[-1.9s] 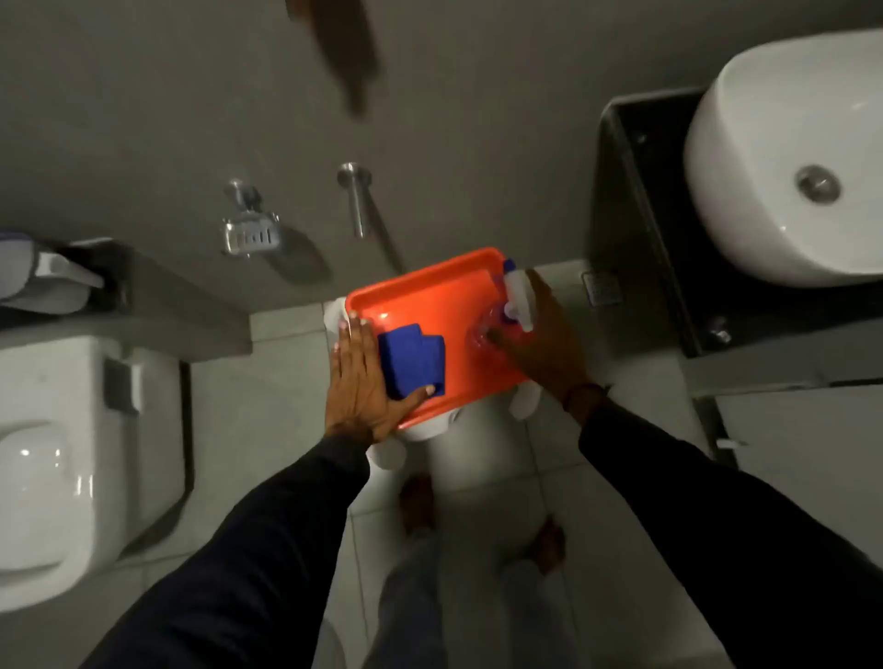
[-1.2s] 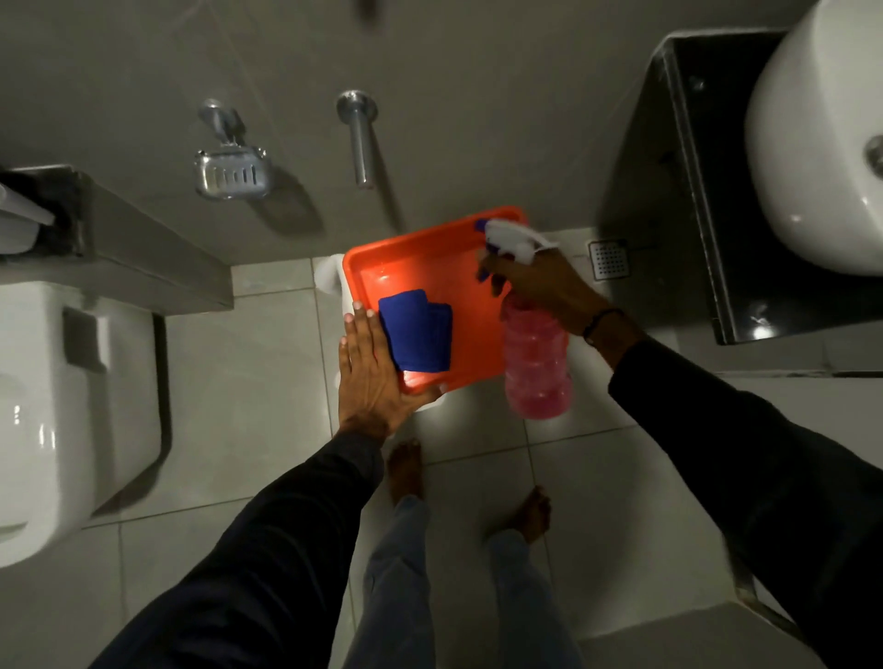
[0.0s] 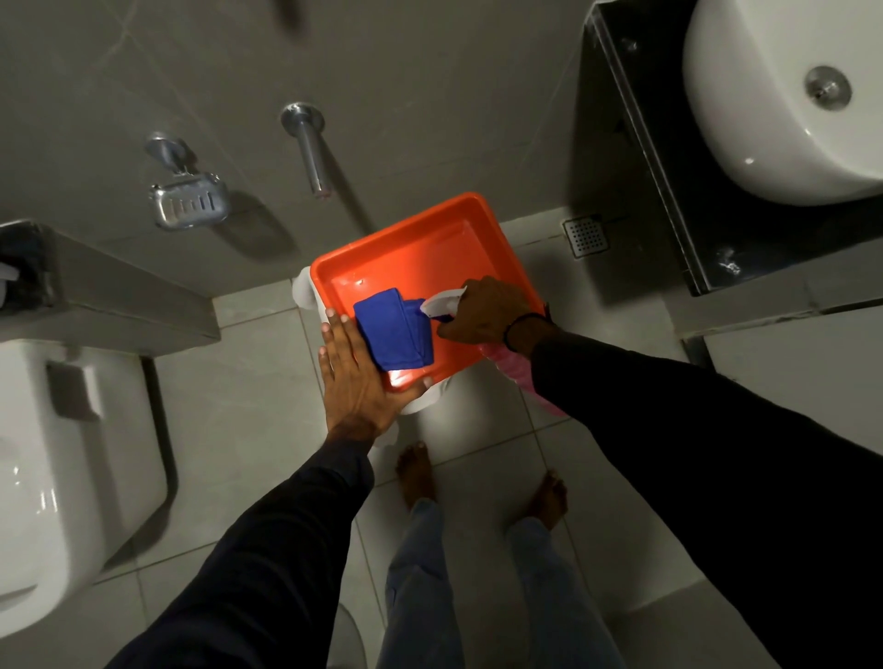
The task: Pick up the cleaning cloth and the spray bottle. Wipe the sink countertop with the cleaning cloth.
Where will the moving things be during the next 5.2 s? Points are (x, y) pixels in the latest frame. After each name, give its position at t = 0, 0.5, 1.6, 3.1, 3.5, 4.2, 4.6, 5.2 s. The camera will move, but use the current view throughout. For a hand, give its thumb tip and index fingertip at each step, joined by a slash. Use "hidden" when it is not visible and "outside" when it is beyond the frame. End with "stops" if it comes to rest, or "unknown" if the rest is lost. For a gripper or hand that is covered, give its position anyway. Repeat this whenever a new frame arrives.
blue cleaning cloth: (395, 331) (395, 331) (400, 323) (769, 279) (739, 253) (741, 249) (705, 190) (685, 146)
pink spray bottle: (501, 349) (485, 243) (498, 259) stops
left hand: (432, 377)/(347, 318) (432, 378)/(345, 318) (377, 330)/(371, 323) (744, 291)/(739, 275) (702, 267)/(705, 249) (736, 291)/(761, 221) (706, 223)/(714, 165) (686, 161)/(686, 110)
right hand: (439, 323)/(457, 295) (471, 181)/(478, 197) (406, 341)/(429, 338) (794, 294)/(787, 289) (791, 257)/(788, 250) (861, 108)/(870, 94) (841, 110)/(873, 86) (858, 81)/outside

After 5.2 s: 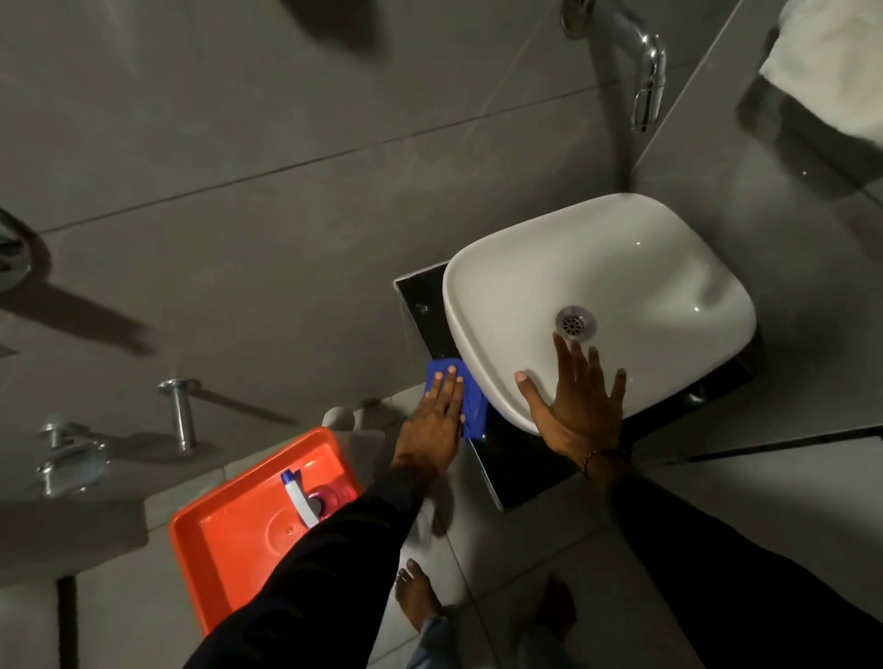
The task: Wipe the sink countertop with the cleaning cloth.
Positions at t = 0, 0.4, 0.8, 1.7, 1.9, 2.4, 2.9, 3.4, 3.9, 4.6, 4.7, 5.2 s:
blue cleaning cloth: (457, 395) (423, 315) (434, 341) (436, 343) (449, 378) (514, 481) (526, 498) (517, 488) (569, 471) (725, 393) (721, 397) (728, 392)
left hand: (457, 409)/(451, 369) (423, 328)/(418, 296) (435, 362)/(433, 326) (444, 364)/(438, 331) (456, 401)/(447, 364) (516, 515)/(516, 464) (473, 487)/(472, 436) (537, 440)/(535, 384) (539, 434)/(529, 381) (571, 435)/(526, 379) (563, 432)/(525, 378) (571, 433)/(528, 377)
right hand: (523, 374)/(563, 332) (518, 379)/(559, 330) (516, 378)/(557, 329) (517, 378)/(557, 331) (517, 379)/(553, 333) (529, 383)/(551, 337) (567, 499)/(568, 466) (508, 511)/(507, 466) (567, 495)/(562, 453) (707, 415)/(708, 383) (713, 414)/(708, 380) (713, 407)/(713, 376)

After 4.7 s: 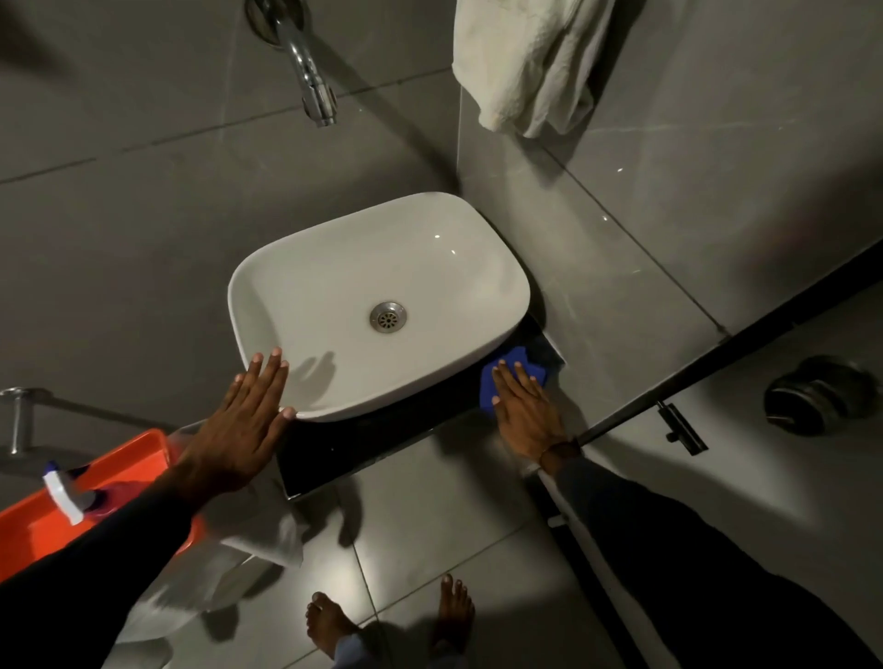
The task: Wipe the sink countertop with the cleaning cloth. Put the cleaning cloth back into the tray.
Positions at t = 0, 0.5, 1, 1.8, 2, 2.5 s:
blue cleaning cloth: (510, 379) (521, 375) (392, 440) (389, 443) (375, 467) (168, 582)
left hand: (289, 411)/(280, 364) (289, 411)/(278, 362) (286, 409)/(276, 362) (364, 455)/(360, 465) (351, 472)/(343, 473) (136, 604)/(103, 621)
right hand: (500, 396)/(502, 364) (504, 390)/(512, 361) (381, 473)/(379, 428) (394, 459)/(413, 454) (386, 477)/(400, 474) (180, 575)/(195, 573)

